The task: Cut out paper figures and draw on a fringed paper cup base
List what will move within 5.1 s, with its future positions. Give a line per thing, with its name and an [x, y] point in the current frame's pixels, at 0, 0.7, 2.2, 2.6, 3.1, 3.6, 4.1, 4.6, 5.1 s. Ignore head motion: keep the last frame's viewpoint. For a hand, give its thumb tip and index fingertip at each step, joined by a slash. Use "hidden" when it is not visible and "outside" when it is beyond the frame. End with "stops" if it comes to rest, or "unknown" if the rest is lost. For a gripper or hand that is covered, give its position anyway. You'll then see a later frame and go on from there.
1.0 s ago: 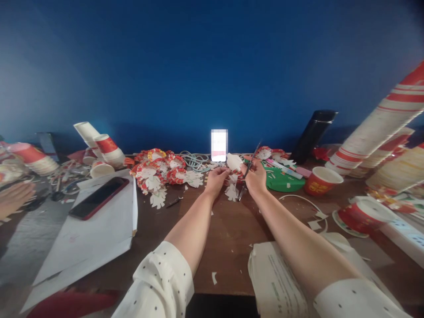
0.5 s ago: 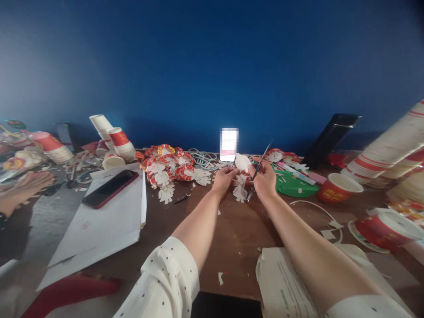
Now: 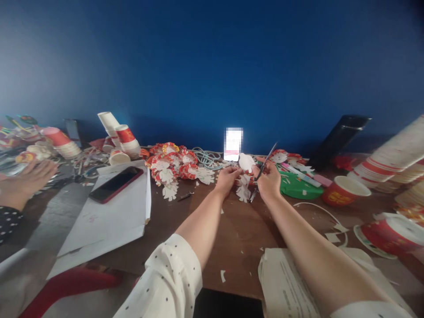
black-handled scissors: [263, 166] [242, 179] [240, 178] [240, 178] stops
white and red paper cutout: [246, 163] [233, 156] [235, 155] stops
left hand: [243, 168]/[241, 172] [230, 161]/[230, 164] [234, 162]/[231, 166] [235, 162]/[231, 166] [235, 161]/[230, 165] [237, 162]/[233, 166] [237, 161]/[233, 166] [236, 161]/[233, 166] [234, 160]/[230, 164]
right hand: [251, 166]/[256, 159] [232, 183]/[233, 180] [231, 183]/[232, 182] [231, 178]/[232, 180] [231, 178]/[232, 179] [231, 178]/[233, 180] [232, 176]/[238, 184] stops

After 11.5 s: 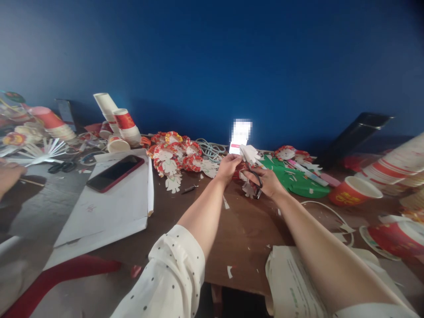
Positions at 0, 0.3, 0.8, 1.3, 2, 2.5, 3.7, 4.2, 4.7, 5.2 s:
black-handled scissors: [250, 170] [250, 170] [250, 169] [251, 169] [251, 169] [249, 171] [273, 166] [271, 168] [268, 166] [267, 165]
white and red paper cutout: [250, 154] [250, 154] [251, 156] [251, 156] [251, 156] [249, 155] [260, 161] [259, 162] [256, 162] [255, 163]
left hand: [245, 155]/[240, 159] [244, 155]/[240, 160] [246, 157]/[242, 161] [247, 156]/[242, 161] [247, 156]/[242, 161] [245, 155]/[240, 160] [257, 169]/[255, 164] [257, 169]/[254, 165] [255, 167]/[252, 165] [253, 167]/[248, 167]
right hand: [241, 174]/[245, 178] [241, 174]/[245, 178] [242, 173]/[245, 177] [242, 173]/[246, 179] [242, 173]/[250, 182] [241, 175]/[242, 177] [262, 161]/[266, 159] [261, 163]/[265, 159] [257, 164]/[260, 160] [257, 164]/[259, 160]

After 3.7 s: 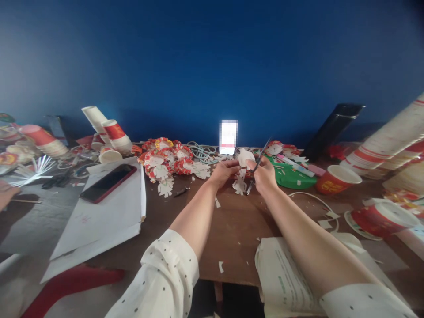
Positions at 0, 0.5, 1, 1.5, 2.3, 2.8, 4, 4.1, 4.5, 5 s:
black-handled scissors: [258, 163] [257, 164] [255, 163] [253, 162] [256, 166] [251, 170] [255, 163] [255, 162] stops

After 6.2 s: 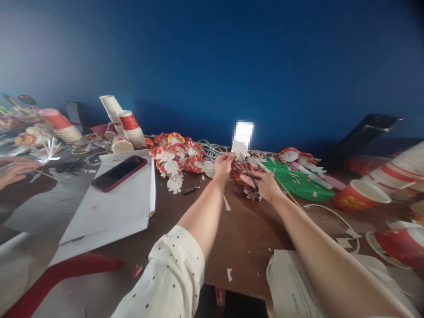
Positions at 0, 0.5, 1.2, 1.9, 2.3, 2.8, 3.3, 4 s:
black-handled scissors: [249, 175] [247, 173] [273, 166] [270, 166] [268, 165] [270, 166] [272, 167] [276, 166]
white and red paper cutout: [239, 149] [239, 149] [253, 158] [259, 162] [257, 162] [258, 163] [258, 169] [263, 171]
left hand: [235, 153]/[235, 155] [237, 153]/[235, 155] [249, 159]/[245, 162] [255, 166]/[254, 166] [257, 167]/[253, 168] [253, 166]/[251, 167] [255, 170]/[254, 171] [236, 157]/[237, 157]
right hand: [239, 178]/[240, 178] [240, 179]/[240, 179] [256, 165]/[266, 156] [257, 167]/[263, 158] [255, 168]/[261, 159] [258, 166]/[261, 160] [259, 164]/[264, 160] [265, 162]/[269, 157]

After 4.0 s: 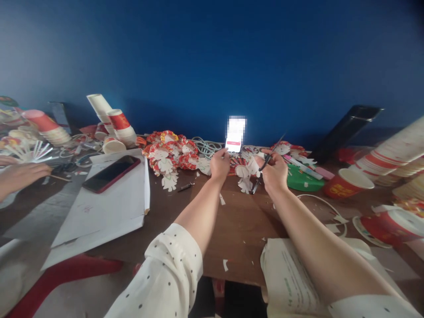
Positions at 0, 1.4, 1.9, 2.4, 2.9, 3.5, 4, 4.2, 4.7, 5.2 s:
black-handled scissors: [268, 159] [250, 162] [248, 164] [246, 165] stops
white and red paper cutout: [255, 164] [232, 147] [235, 147] stops
left hand: [229, 153]/[231, 152] [236, 150]/[234, 151] stops
right hand: [256, 155]/[261, 151] [242, 162]/[242, 167] [240, 164]/[238, 168] [238, 166]/[238, 170] [238, 166]/[238, 170] [239, 167]/[243, 175] [238, 167]/[243, 175] [238, 168]/[240, 173] [238, 169]/[237, 169] [237, 169]/[238, 173]

